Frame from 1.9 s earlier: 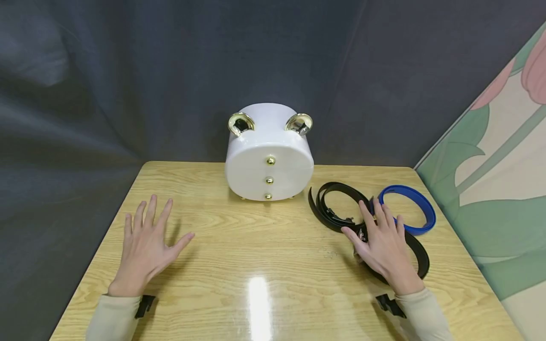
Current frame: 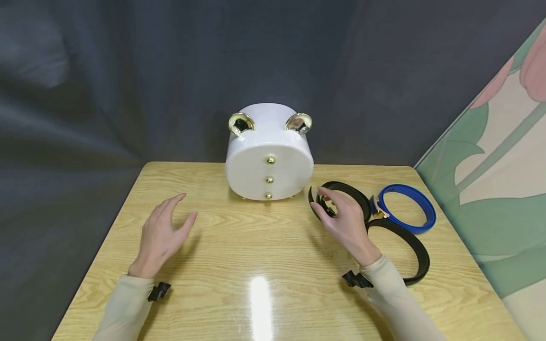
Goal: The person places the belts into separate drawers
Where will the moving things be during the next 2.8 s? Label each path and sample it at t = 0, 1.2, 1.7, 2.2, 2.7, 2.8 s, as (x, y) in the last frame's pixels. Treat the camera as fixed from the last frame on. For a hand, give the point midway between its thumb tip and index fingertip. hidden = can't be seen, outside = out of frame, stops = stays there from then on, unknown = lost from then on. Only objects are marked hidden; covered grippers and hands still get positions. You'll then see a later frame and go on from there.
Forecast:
left hand: (197, 204) (216, 198) (222, 192) (230, 187) (234, 175) (236, 172)
right hand: (320, 197) (307, 183) (298, 178) (288, 174) (283, 164) (281, 162)

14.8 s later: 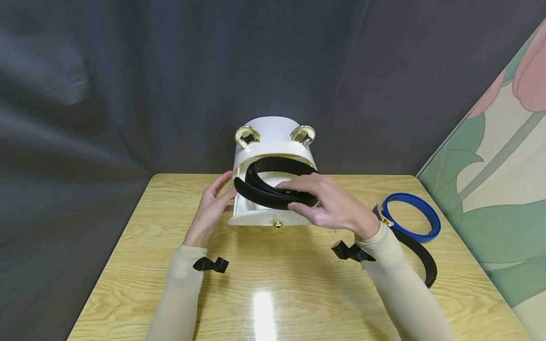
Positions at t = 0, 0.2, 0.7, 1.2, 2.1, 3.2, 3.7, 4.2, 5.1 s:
right hand: (290, 198) (286, 195) (281, 196) (285, 205) (290, 190) (312, 209) (280, 231) (281, 229) (284, 220)

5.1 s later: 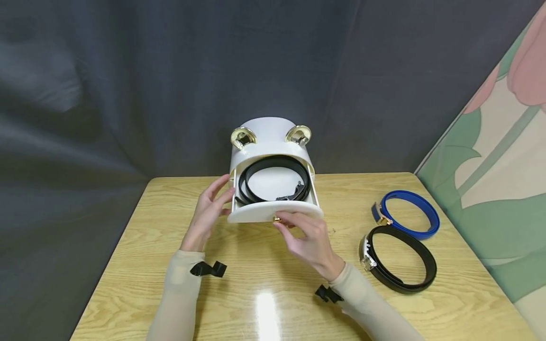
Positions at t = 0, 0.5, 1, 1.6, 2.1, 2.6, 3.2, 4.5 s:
white arched drawer with gold knob: (276, 210) (276, 201) (275, 197) (275, 191) (274, 188) (274, 184) (273, 177) (271, 169)
right hand: (282, 220) (282, 211) (282, 205) (282, 199) (280, 195) (280, 190) (279, 182) (277, 172)

